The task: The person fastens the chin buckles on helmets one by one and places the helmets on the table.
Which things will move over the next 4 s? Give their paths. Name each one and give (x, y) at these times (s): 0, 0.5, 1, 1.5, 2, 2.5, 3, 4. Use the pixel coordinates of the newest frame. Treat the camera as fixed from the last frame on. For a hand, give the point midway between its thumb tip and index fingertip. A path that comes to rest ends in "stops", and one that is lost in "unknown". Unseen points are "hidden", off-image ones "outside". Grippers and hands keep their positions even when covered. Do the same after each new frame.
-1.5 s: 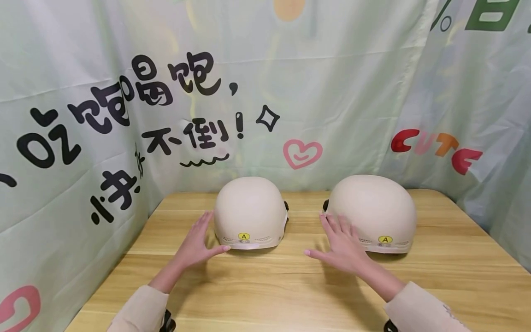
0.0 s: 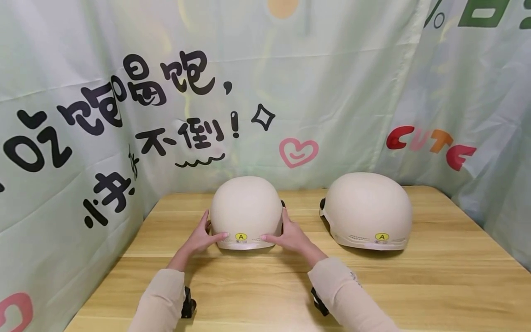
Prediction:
beige helmet with chin strap: (246, 213) (247, 213) (248, 213) (248, 213) (249, 213) (250, 204) (250, 198) (251, 195)
left hand: (220, 222) (220, 223) (221, 224) (220, 225) (219, 227) (218, 217) (218, 205) (215, 192)
right hand: (278, 221) (277, 224) (279, 224) (280, 224) (283, 222) (285, 212) (284, 201) (286, 186)

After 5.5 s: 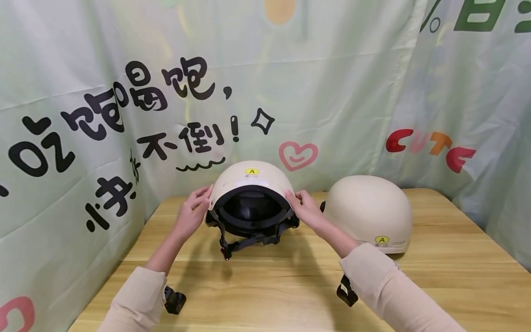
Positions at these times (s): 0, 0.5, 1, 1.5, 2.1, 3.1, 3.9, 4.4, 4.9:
beige helmet with chin strap: (252, 200) (250, 201) (251, 203) (250, 209) (249, 216) (246, 218) (246, 218) (248, 219) (252, 220)
left hand: (216, 192) (216, 197) (219, 197) (218, 197) (216, 195) (214, 198) (216, 200) (229, 204) (244, 215)
right hand: (292, 197) (286, 202) (288, 201) (287, 203) (285, 207) (283, 204) (287, 209) (290, 206) (291, 202)

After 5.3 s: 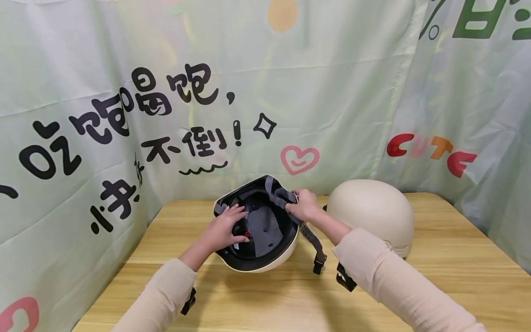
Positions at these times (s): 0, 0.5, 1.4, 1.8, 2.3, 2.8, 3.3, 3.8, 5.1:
left hand: (251, 227) (252, 236) (247, 240) (249, 243) (255, 232) (252, 218) (251, 214) (251, 218) (251, 218)
right hand: (294, 200) (288, 195) (280, 195) (281, 196) (291, 198) (298, 206) (301, 209) (299, 209) (314, 270)

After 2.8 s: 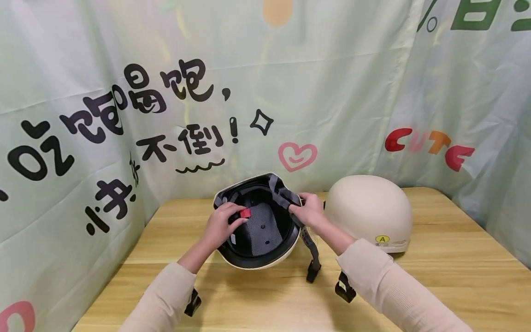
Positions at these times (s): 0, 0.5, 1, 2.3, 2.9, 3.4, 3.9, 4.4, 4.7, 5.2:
right hand: (296, 203) (299, 206) (297, 206) (312, 267) (314, 283) (325, 284) (327, 288) (321, 267) (314, 256) (302, 232)

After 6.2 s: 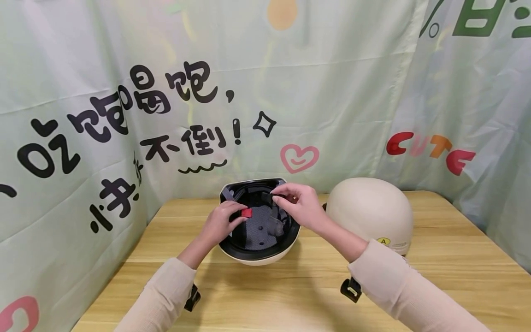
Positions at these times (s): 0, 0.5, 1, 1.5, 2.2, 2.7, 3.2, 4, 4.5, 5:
right hand: (276, 198) (273, 204) (267, 209) (265, 210) (263, 214) (263, 217) (263, 220) (263, 224) (261, 225) (258, 224)

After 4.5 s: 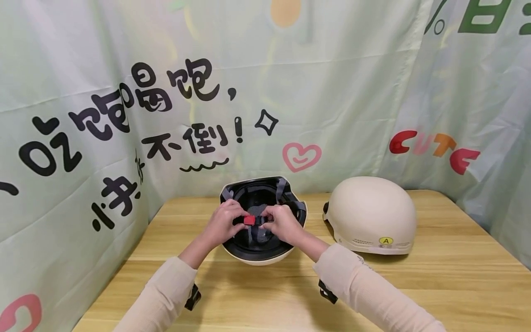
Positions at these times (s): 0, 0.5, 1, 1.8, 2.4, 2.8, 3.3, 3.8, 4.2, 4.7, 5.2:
beige helmet with chin strap: (261, 220) (262, 221) (260, 221) (260, 220) (259, 221) (259, 221) (259, 222) (261, 224) (262, 222) (263, 215) (264, 200)
left hand: (253, 222) (252, 221) (251, 221) (230, 185) (225, 196) (229, 198) (226, 190) (226, 189) (231, 191) (232, 189) (229, 186)
right hand: (263, 224) (260, 223) (278, 199) (301, 178) (303, 194) (301, 194) (295, 195) (294, 188) (294, 188) (297, 186) (300, 185)

